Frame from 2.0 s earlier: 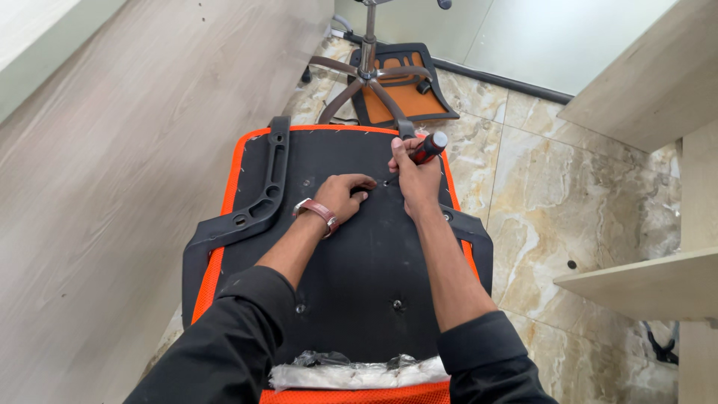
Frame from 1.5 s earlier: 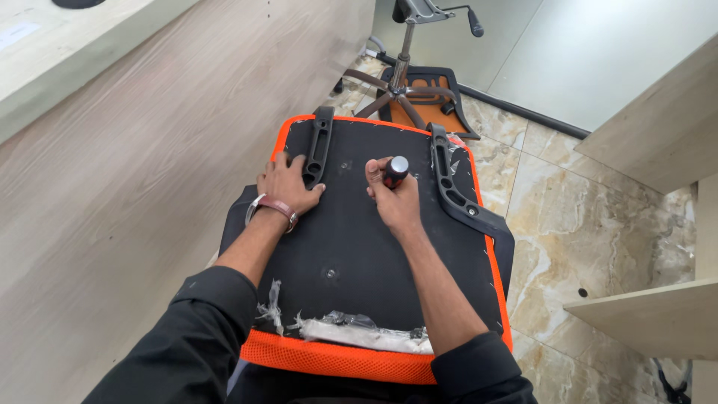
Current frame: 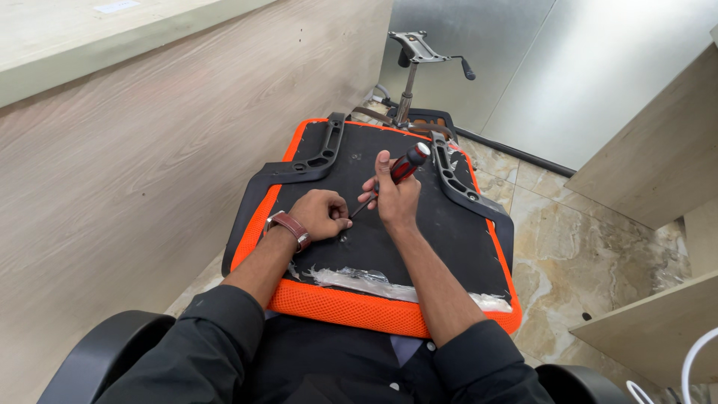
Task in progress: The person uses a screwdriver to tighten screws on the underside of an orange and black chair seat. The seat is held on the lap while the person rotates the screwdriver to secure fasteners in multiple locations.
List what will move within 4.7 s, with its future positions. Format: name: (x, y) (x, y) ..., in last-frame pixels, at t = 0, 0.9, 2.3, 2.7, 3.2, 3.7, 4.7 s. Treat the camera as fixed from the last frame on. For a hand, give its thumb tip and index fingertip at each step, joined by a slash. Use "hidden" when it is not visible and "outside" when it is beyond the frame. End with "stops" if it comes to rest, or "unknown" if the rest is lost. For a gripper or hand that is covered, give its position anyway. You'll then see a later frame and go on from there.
red and black screwdriver: (397, 173) (376, 162) (361, 140) (362, 141) (346, 149) (338, 154) (355, 146)
left hand: (348, 227)/(342, 221) (350, 225)/(349, 217) (344, 217)/(342, 206) (344, 216)/(342, 206) (343, 218)/(338, 209) (343, 211)/(342, 206) (345, 211)/(339, 203)
right hand: (382, 154)/(375, 172) (350, 147)/(351, 165) (337, 129)/(340, 137) (336, 133)/(343, 140) (318, 154)/(322, 157) (308, 159)/(318, 160) (328, 173)/(342, 142)

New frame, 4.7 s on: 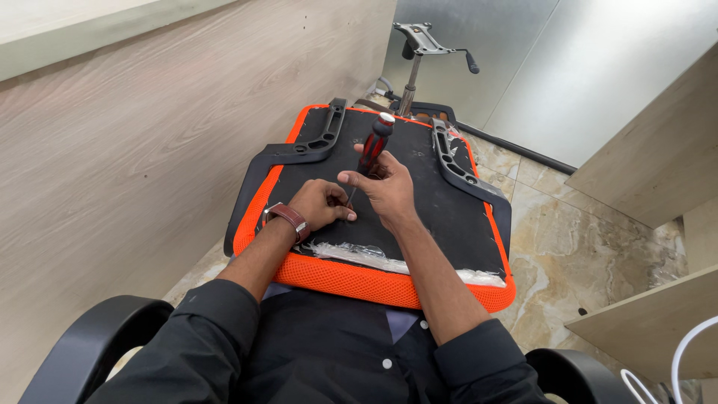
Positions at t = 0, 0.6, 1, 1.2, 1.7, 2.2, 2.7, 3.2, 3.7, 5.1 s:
red and black screwdriver: (369, 154) (367, 150) (367, 147) (371, 149) (381, 150) (383, 151) (385, 152) (378, 154) stops
left hand: (354, 219)/(348, 211) (355, 220)/(350, 211) (359, 204)/(357, 196) (360, 203)/(351, 200) (354, 206)/(347, 204) (356, 206)/(350, 204) (354, 210)/(352, 207) stops
right hand: (341, 177)/(356, 150) (347, 172)/(354, 156) (354, 167)/(359, 153) (353, 166)/(362, 157) (360, 164)/(370, 162) (363, 162)/(367, 167) stops

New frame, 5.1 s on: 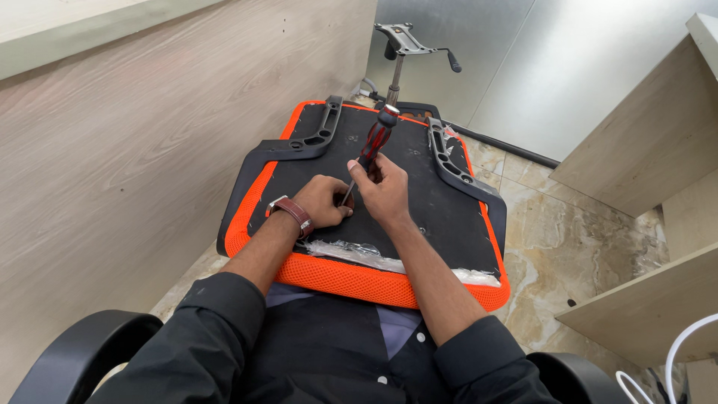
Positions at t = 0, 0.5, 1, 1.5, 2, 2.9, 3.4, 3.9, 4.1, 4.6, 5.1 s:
red and black screwdriver: (371, 148) (372, 150) (365, 145) (370, 149) (361, 137) (375, 143) (375, 141) (375, 145) (376, 148) (373, 141) (368, 138)
right hand: (352, 163)/(356, 168) (352, 165)/(355, 159) (347, 165)/(353, 161) (348, 166)/(357, 147) (343, 160)/(352, 143) (355, 163)/(366, 155) (357, 162)/(363, 154) (353, 164)/(366, 151) (356, 167)/(365, 147) (351, 160)/(365, 155) (346, 152)/(353, 143)

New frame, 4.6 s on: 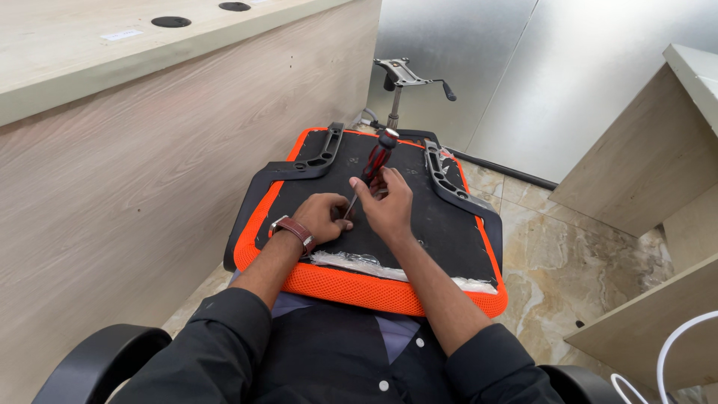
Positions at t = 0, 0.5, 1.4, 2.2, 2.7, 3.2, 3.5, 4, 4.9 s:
right hand: (353, 182)/(366, 177) (348, 174)/(355, 166) (352, 185)/(351, 175) (362, 182)/(362, 169) (362, 180)/(360, 167) (351, 175)/(355, 157) (353, 173)/(358, 156) (357, 178)/(361, 172) (355, 180)/(365, 171)

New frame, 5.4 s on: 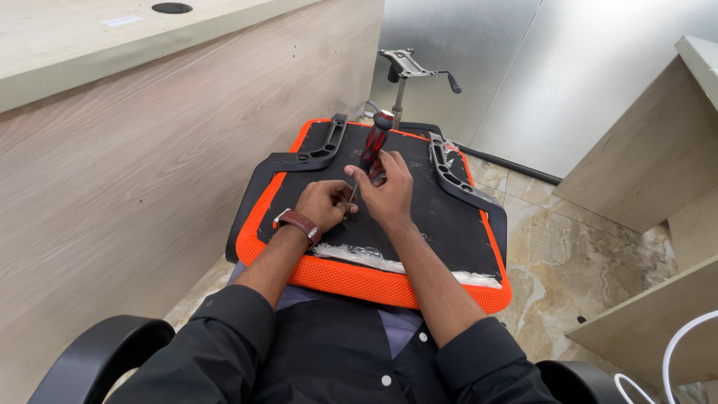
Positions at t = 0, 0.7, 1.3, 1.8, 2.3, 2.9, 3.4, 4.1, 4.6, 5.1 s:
right hand: (348, 169)/(371, 150) (357, 174)/(369, 148) (361, 175)/(367, 149) (359, 175)/(367, 152) (356, 173)/(363, 156) (350, 170)/(359, 157) (349, 175)/(358, 160) (349, 186)/(356, 171) (347, 188)/(361, 159) (347, 188)/(358, 161)

